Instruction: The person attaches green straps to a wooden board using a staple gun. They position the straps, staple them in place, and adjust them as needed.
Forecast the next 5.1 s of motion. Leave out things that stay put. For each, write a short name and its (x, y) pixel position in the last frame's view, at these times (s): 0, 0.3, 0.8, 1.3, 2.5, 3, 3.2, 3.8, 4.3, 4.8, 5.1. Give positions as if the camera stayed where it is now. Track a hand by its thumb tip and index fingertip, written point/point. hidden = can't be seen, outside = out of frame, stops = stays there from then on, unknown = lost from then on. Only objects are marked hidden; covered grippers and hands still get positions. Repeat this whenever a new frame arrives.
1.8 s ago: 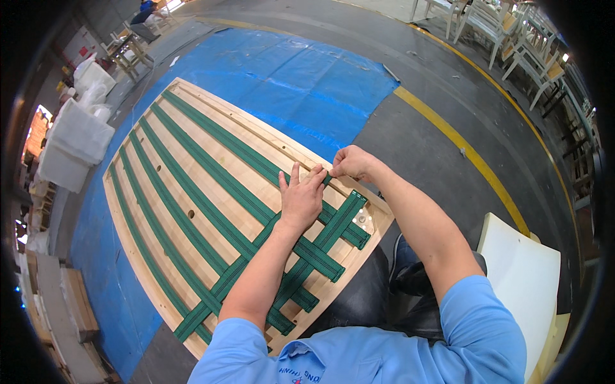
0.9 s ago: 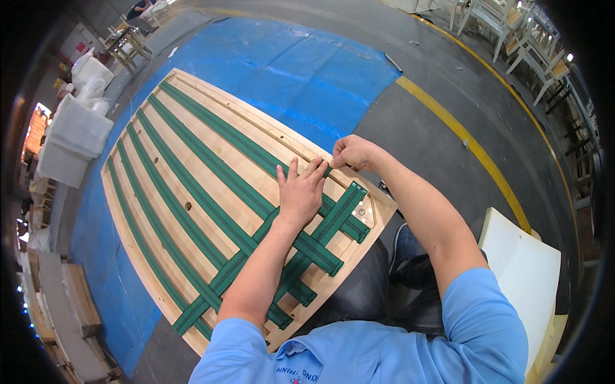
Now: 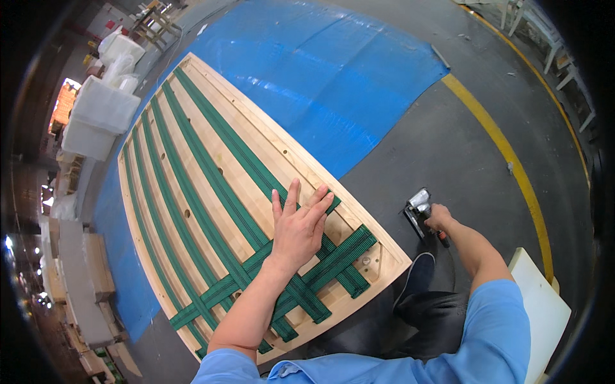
gray pneumatic staple gun: (419, 210) (419, 211) (437, 185) (393, 143) (362, 184) (360, 183) (361, 182) (361, 184) (356, 177) (350, 171) (350, 170)
long green webbing strap: (245, 272) (245, 272) (229, 283) (229, 284) (230, 283) (230, 284) (230, 284) (230, 285) (227, 286) stops
left hand: (322, 216)/(332, 195) (320, 217)/(331, 198) (323, 213)/(333, 196) (326, 213)/(336, 196) (327, 210)/(338, 192) (327, 208)/(338, 190) (327, 207)/(337, 190) (330, 205)/(333, 191) stops
right hand: (425, 221)/(433, 209) (421, 217)/(428, 203) (427, 188)/(431, 172) (409, 174)/(360, 139) (384, 182)/(338, 184) (375, 192)/(335, 185) (376, 192)/(335, 184) (373, 192)/(334, 184) (373, 188)/(329, 179) (367, 181)/(323, 173) (368, 180)/(323, 172)

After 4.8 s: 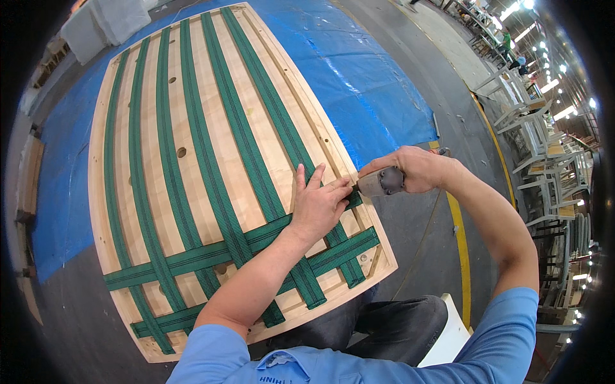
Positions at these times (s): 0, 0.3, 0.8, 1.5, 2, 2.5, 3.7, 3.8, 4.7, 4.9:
gray pneumatic staple gun: (383, 181) (383, 180) (382, 185) (387, 195) (403, 196) (435, 197) outside outside outside outside
left hand: (345, 202)/(349, 188) (345, 201)/(348, 184) (344, 201)/(347, 183) (343, 201)/(345, 183) (342, 199)/(345, 183) (332, 195)/(341, 184) outside outside (43, 282)/(52, 274) (50, 280)/(61, 267)
right hand: (391, 194)/(361, 174) (392, 193)/(360, 173) (392, 198)/(362, 178) (396, 196)/(363, 186) (399, 204)/(379, 177) (412, 210)/(422, 184) outside outside outside outside

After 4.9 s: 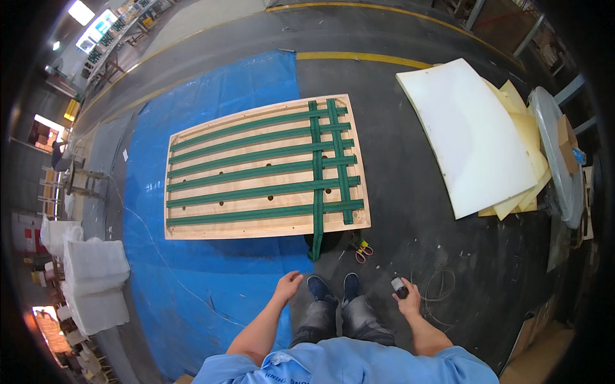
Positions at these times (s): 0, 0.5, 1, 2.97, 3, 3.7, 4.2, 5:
gray pneumatic staple gun: (400, 287) (387, 266) (386, 250) hidden hidden (374, 262) stops
left hand: (305, 274)/(300, 270) (317, 233)/(311, 236) (323, 237)/(325, 241) (329, 235)/(333, 240) (329, 235)/(334, 240) (325, 249)/(325, 249) (322, 228)/(328, 212) (321, 227)/(332, 219)
right hand: (394, 297)/(402, 278) (381, 269)/(392, 256) (383, 256)/(391, 240) (331, 247)/(329, 249) (334, 246)/(331, 246) (322, 222)/(317, 229) (327, 225)/(322, 231) (329, 233)/(324, 239)

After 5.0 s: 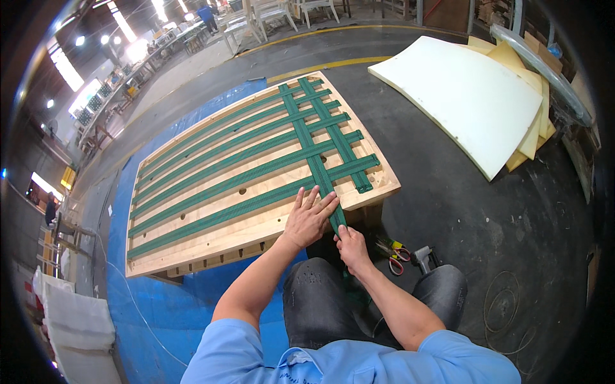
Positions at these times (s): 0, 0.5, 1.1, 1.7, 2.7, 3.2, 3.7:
left hand: (326, 219)/(338, 197) (326, 219)/(341, 202) (326, 219)/(341, 203) (327, 221)/(341, 204) (343, 228)/(346, 231) (343, 231)/(339, 222) (326, 231)/(324, 230)
right hand: (340, 224)/(335, 237) (342, 229)/(338, 244) (344, 237)/(340, 251) (347, 239)/(343, 255) (338, 233)/(337, 235) (354, 240)/(351, 235) (422, 267)/(429, 261)

